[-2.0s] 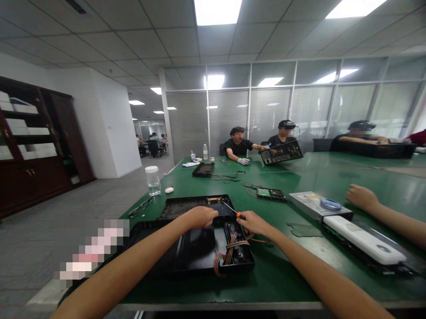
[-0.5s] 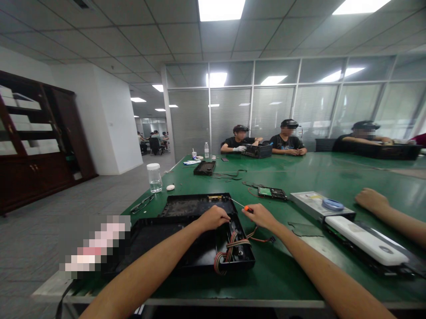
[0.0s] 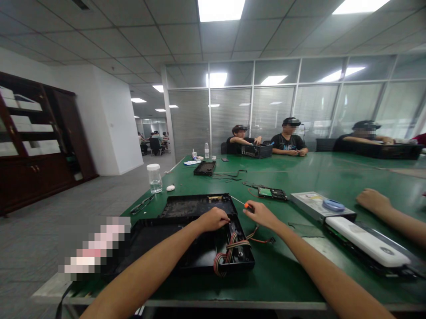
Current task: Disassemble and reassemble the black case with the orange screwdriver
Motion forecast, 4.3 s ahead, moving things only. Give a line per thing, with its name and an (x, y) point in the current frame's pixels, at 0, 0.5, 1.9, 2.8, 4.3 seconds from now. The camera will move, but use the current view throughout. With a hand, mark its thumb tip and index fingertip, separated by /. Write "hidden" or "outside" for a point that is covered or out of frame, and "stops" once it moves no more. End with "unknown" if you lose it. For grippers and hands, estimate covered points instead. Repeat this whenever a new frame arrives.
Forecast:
orange-handled screwdriver: (246, 206) (240, 202) (241, 211) (232, 205) (231, 207)
right hand: (246, 211)/(246, 211) (252, 202)/(247, 198) (245, 204)/(246, 205) (229, 195)/(235, 194) (227, 197)/(233, 198)

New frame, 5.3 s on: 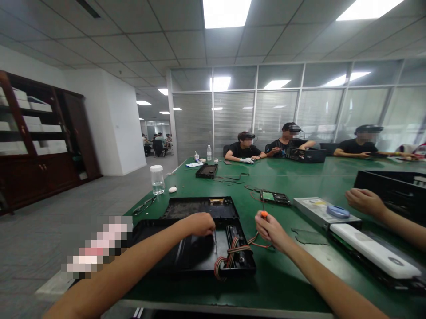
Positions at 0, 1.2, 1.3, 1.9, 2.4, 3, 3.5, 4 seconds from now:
orange-handled screwdriver: (264, 214) hidden hidden (254, 218) (252, 215) (253, 214) (255, 212) (250, 199)
black case half with ribbon cable: (190, 246) hidden hidden (193, 209) stops
black case half with small gold board: (200, 208) (200, 216) (197, 230) (192, 247) stops
left hand: (212, 232)/(212, 234) (207, 240)/(206, 237) (204, 257)/(201, 255) (220, 255)/(220, 247) (232, 233)/(233, 235) (231, 237)/(232, 238) (236, 229)/(236, 230) (233, 230)/(236, 228)
right hand: (256, 215)/(260, 223) (241, 233)/(237, 232) unknown

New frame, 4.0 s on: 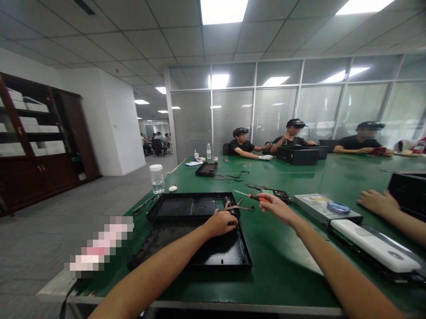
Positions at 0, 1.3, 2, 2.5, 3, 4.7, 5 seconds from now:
orange-handled screwdriver: (251, 197) (242, 211) (238, 209) (238, 210) (237, 210) (248, 288) (230, 238)
black case half with ribbon cable: (194, 207) (194, 207) (194, 207) (194, 207) (194, 207) (190, 206) (190, 197)
black case half with small gold board: (193, 245) (193, 245) (193, 245) (193, 245) (193, 245) (192, 253) (191, 226)
left hand: (234, 228)/(237, 226) (235, 228)/(238, 226) (236, 228)/(238, 223) (235, 228)/(237, 224) (235, 228)/(238, 223) (195, 223)/(198, 218) (200, 211)/(203, 205)
right hand: (261, 203)/(258, 198) (244, 202)/(245, 203) (232, 195)/(238, 197) (234, 196)/(240, 197) (233, 196)/(240, 198) (263, 287)/(256, 285) (237, 240)/(237, 237)

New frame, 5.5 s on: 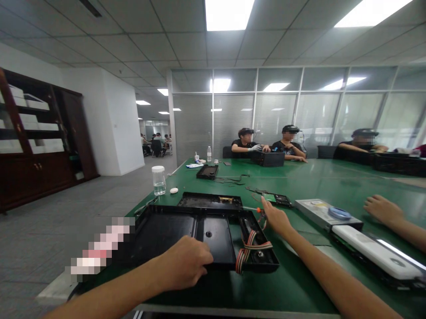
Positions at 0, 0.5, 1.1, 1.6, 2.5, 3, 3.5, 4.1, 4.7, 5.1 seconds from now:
orange-handled screwdriver: (258, 210) (260, 208) (251, 213) (249, 215) (252, 212) (258, 209) (257, 209) (256, 202) (258, 214) (256, 216)
black case half with ribbon cable: (202, 239) (201, 244) (199, 247) stops
left hand: (204, 272)/(203, 270) (212, 235)/(205, 232) (198, 221)/(199, 216) (220, 228)/(222, 222) (238, 229)/(239, 226) (243, 226)/(244, 229) (241, 227)/(244, 228) (240, 230)/(243, 228) stops
right hand: (264, 211)/(261, 200) (256, 210)/(259, 218) (248, 218)/(245, 217) (247, 219)/(244, 216) (250, 217)/(249, 218) (254, 212)/(255, 218) (254, 212)/(256, 218) (265, 210)/(263, 206) (265, 202)/(266, 207) (263, 206)/(263, 208)

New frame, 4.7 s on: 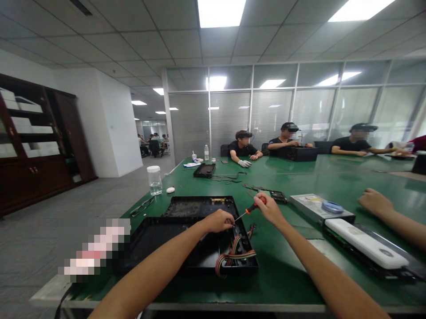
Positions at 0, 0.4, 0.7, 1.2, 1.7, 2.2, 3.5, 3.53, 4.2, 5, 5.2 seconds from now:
orange-handled screwdriver: (248, 210) (246, 212) (245, 213) (234, 207) (234, 207) (234, 209) (235, 209) (233, 208) (265, 188) (251, 296) (250, 274)
black case half with ribbon cable: (190, 245) (190, 245) (190, 245) (190, 245) (190, 245) (190, 245) (190, 245) (190, 245) (190, 245) (196, 257) (195, 245)
left hand: (232, 228)/(234, 226) (232, 227)/(234, 226) (231, 227)/(235, 227) (232, 228)/(234, 227) (232, 228)/(234, 227) (232, 227)/(234, 227) (229, 227)/(232, 227) (229, 227)/(232, 227) (225, 223)/(227, 224) (204, 223)/(204, 219) (205, 218)/(204, 215)
right hand: (254, 199)/(256, 203) (252, 202)/(253, 204) (249, 202)/(252, 206) (228, 191)/(235, 195) (227, 198)/(234, 197) (232, 191)/(237, 194) (229, 193)/(236, 197) (230, 193)/(236, 197) (274, 191)/(270, 195) (263, 295)/(255, 289) unknown

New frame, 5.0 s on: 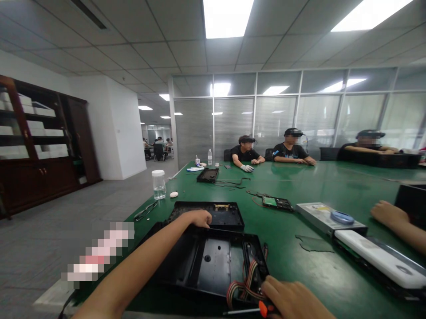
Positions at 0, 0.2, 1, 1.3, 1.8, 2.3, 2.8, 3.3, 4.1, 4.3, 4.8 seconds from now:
orange-handled screwdriver: (260, 309) (259, 286) (255, 232) (265, 227) (255, 222) (255, 225) (247, 238) (254, 226) stops
black case half with ribbon cable: (203, 264) (202, 252) (199, 216) (198, 212) stops
black case half with small gold board: (206, 215) (206, 210) (201, 253) (199, 252) (196, 249) stops
left hand: (209, 229)/(209, 225) (211, 224)/(210, 221) (210, 291)/(211, 287) (203, 293)/(202, 281) (238, 239)/(237, 235) (235, 238)/(235, 236) (235, 232)/(235, 232) (237, 231)/(237, 232) (238, 230)/(240, 230) (237, 232)/(240, 231) (238, 233)/(239, 235)

